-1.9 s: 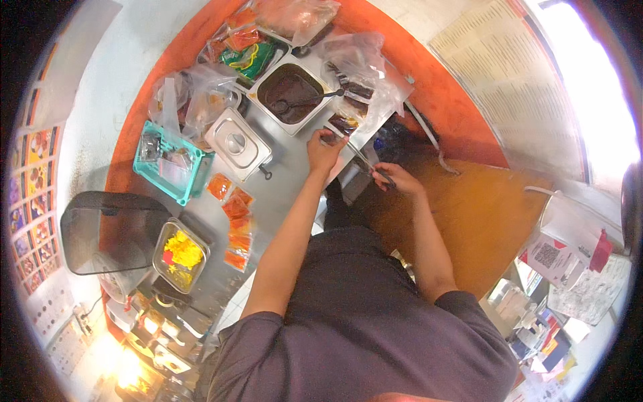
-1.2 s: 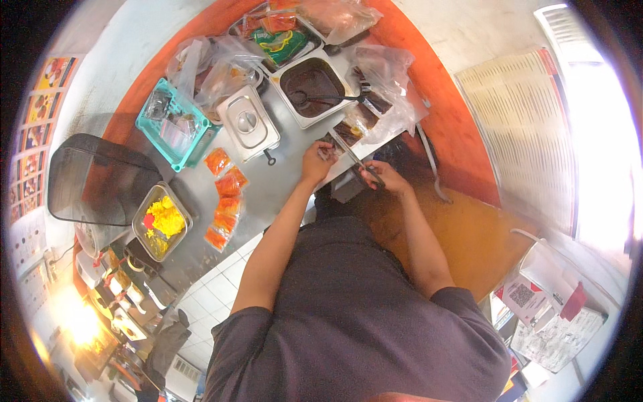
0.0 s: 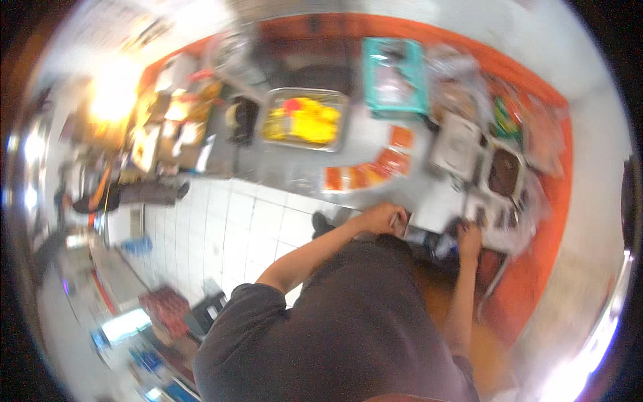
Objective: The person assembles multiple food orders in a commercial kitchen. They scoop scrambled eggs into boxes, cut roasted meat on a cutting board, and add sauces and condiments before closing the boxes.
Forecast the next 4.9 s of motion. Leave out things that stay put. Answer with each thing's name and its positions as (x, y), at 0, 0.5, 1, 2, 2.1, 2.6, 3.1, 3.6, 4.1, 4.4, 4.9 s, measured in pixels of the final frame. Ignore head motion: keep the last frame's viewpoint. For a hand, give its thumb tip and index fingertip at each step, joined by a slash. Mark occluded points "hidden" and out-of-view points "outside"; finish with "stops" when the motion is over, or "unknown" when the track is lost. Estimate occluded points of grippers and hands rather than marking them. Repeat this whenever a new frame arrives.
black-handled scissors: (464, 225) (458, 213) stops
dark sauce packet: (400, 223) (227, 216) (161, 156) (176, 129) (178, 131) hidden hidden hidden hidden hidden hidden
small clear condiment packet: hidden hidden hidden hidden hidden hidden (220, 45) (169, 135) hidden hidden hidden
left hand: (393, 232)/(402, 218) (230, 220)/(227, 215) (159, 160)/(158, 154) (176, 127)/(178, 123) (177, 128)/(180, 125) (169, 147)/(172, 142) (162, 155)/(165, 149) (166, 136)/(166, 134) (165, 134)/(164, 130) (173, 145)/(174, 141) (271, 159)/(277, 140)
right hand: (459, 227)/(465, 223) (303, 205)/(310, 197) (245, 173)/(250, 165) (192, 155)/(197, 151) (190, 159)/(196, 155) (223, 48)/(231, 45) (215, 41)/(222, 37) (167, 135)/(171, 127) (304, 135)/(309, 134) (301, 130)/(308, 130) (296, 118)/(308, 121)

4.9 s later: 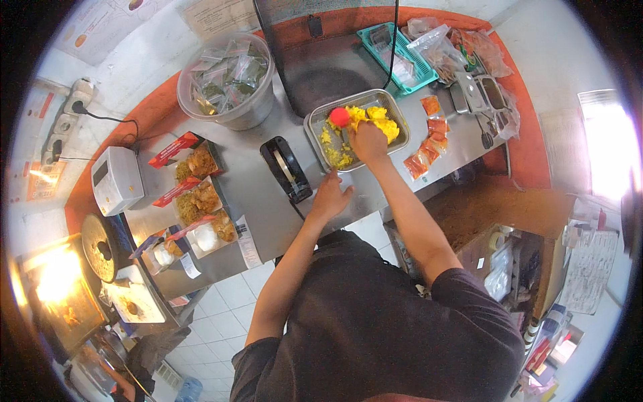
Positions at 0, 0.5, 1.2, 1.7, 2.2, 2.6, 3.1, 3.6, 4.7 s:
red scoop: (340, 118) (343, 120) (363, 103) (341, 118) (337, 155) (340, 137) (343, 148) (341, 160) (317, 144)
left hand: (351, 189)/(334, 168) (344, 186)/(332, 169) (346, 185)/(329, 164) (347, 183)/(329, 160) (350, 183)/(327, 161) (350, 182)/(325, 157) (354, 177)/(325, 156) (349, 178)/(337, 157) (285, 248)/(283, 230)
right hand: (349, 133)/(360, 130) (341, 140)/(341, 142) (371, 125)/(374, 121) (339, 139)/(339, 129) (360, 165)/(353, 162) (357, 139)/(355, 137) (368, 157)/(358, 152) (363, 168)/(355, 163) (350, 149)/(343, 142)

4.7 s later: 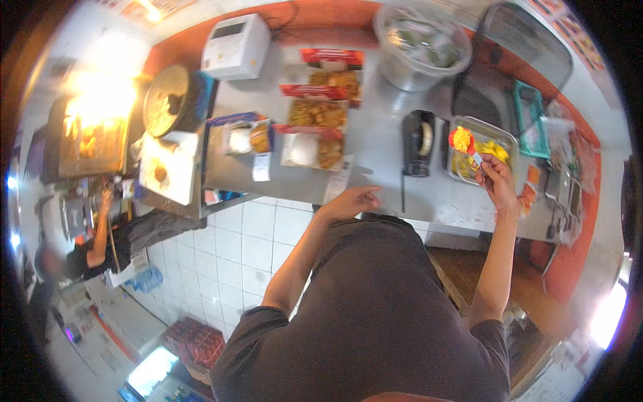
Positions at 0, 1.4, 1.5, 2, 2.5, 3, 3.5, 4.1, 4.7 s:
red scoop: (462, 141) (429, 154) (473, 163) (478, 140) stops
black pen: (403, 193) (403, 193) (403, 193) (405, 187) (275, 185) (272, 181) (278, 182) (273, 175) (273, 175)
left hand: (376, 206)/(380, 190) (264, 183)/(265, 172) (263, 182)/(264, 172) (264, 190)/(267, 178) (263, 192)/(266, 181) (263, 193)/(265, 183) (264, 193)/(265, 184) (240, 122)/(218, 114) (223, 146)/(223, 136)
right hand: (480, 163)/(476, 154) (415, 177)/(418, 172) (460, 177)/(463, 174) (409, 193)/(414, 193) (284, 179)/(288, 186) (272, 175)/(272, 176) (277, 178)/(275, 180) (261, 121)/(280, 101) (281, 143)/(267, 122)

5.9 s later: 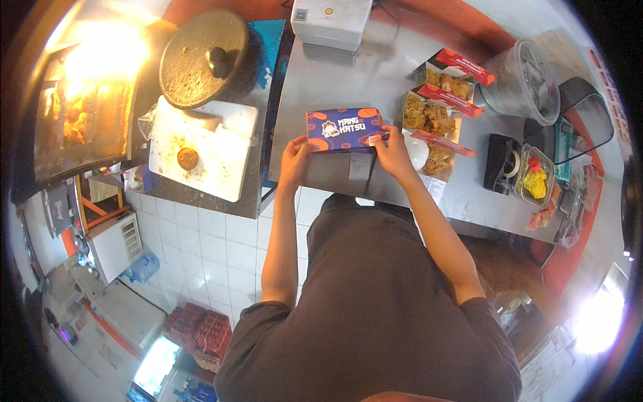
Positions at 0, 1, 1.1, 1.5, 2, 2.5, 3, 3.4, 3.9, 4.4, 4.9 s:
blue takeaway meal box: (345, 130) (318, 154) (316, 159) (322, 177) (361, 179) (361, 166) (298, 146) (324, 153) (332, 154) stops
short white order receipt: (360, 166) (360, 166) (360, 166) (360, 166) (360, 164) (359, 163) (359, 162) (336, 150) (332, 154) stops
left hand: (307, 142)/(307, 138) (309, 163)/(296, 153) (308, 169)/(297, 158) (308, 192)/(303, 183) (338, 193)/(346, 184) (329, 177)/(342, 169) (293, 156)/(279, 151) (314, 158)/(291, 144) (326, 170)/(322, 149) (318, 173)/(318, 148) (323, 173)/(321, 146)
right hand: (374, 136)/(384, 126) (408, 173)/(410, 156) (428, 179)/(429, 165) (497, 181)/(494, 179) (479, 197)/(480, 196) (378, 199)/(380, 192) (361, 164)/(370, 157) (343, 160)/(339, 136) (444, 173)/(448, 165) (502, 190)/(498, 188) (442, 196)/(441, 197)

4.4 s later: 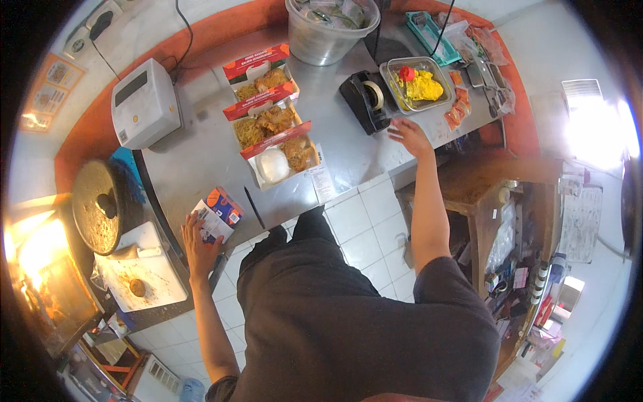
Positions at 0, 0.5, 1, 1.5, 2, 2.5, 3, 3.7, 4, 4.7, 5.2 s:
blue takeaway meal box: (215, 216) (215, 216) (215, 216) (215, 216) (215, 216) (215, 216) (218, 216) (445, 231) (492, 260) hidden hidden
short white order receipt: (212, 220) (214, 220) (216, 218) (213, 221) (213, 220) (209, 209) (219, 217) (441, 230) (490, 259) hidden hidden
left hand: (219, 238)/(203, 221) (223, 236)/(204, 217) (224, 234)/(205, 216) (220, 236)/(203, 217) (221, 237)/(202, 216) (226, 234)/(192, 210) (218, 240)/(195, 212) (359, 255)/(356, 222) (357, 270)/(348, 241) (309, 327)/(288, 320) (264, 366)/(253, 367)
right hand: (393, 122)/(390, 123) (327, 178)/(330, 179) (240, 201)/(250, 191) (385, 110)/(386, 113) (389, 137)/(392, 137) (216, 230)/(221, 222) (237, 209)/(244, 193) (441, 249)/(439, 244) (483, 267)/(479, 265) (331, 242)/(332, 241) (179, 320)/(172, 322)

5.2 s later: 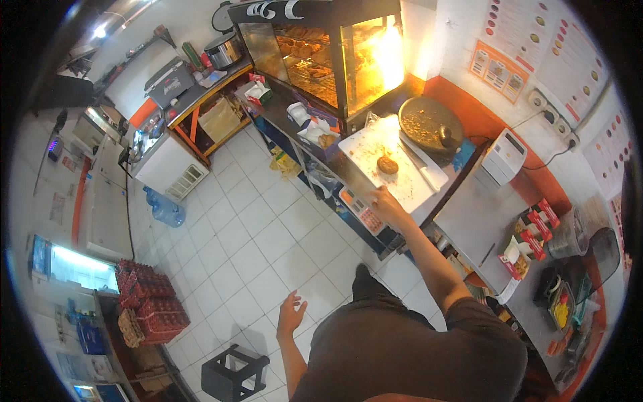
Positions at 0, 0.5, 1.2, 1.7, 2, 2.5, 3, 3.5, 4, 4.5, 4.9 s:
white-handled kitchen knife: (416, 163) (416, 163) (416, 163) (416, 163) (416, 163) (416, 163) (416, 163) (416, 163) (415, 165) (390, 173) (390, 165)
left hand: (307, 303)/(296, 291) (276, 246)/(271, 237) (317, 106)/(319, 104) (290, 108)/(295, 100) (278, 111)/(282, 108) (273, 138)/(276, 139) (282, 162)/(300, 158) (324, 177)/(336, 171) (354, 159)/(360, 154) (388, 156)/(383, 159) (390, 152)/(386, 154)
right hand: (375, 205)/(366, 198) (374, 146)/(374, 133) (329, 126)/(334, 110) (314, 105)/(323, 103) (304, 97)/(304, 93) (305, 109)/(306, 110) (375, 186)/(385, 184) (383, 175)/(395, 174) (426, 191)/(431, 185) (388, 196)/(393, 205) (386, 181)/(394, 189)

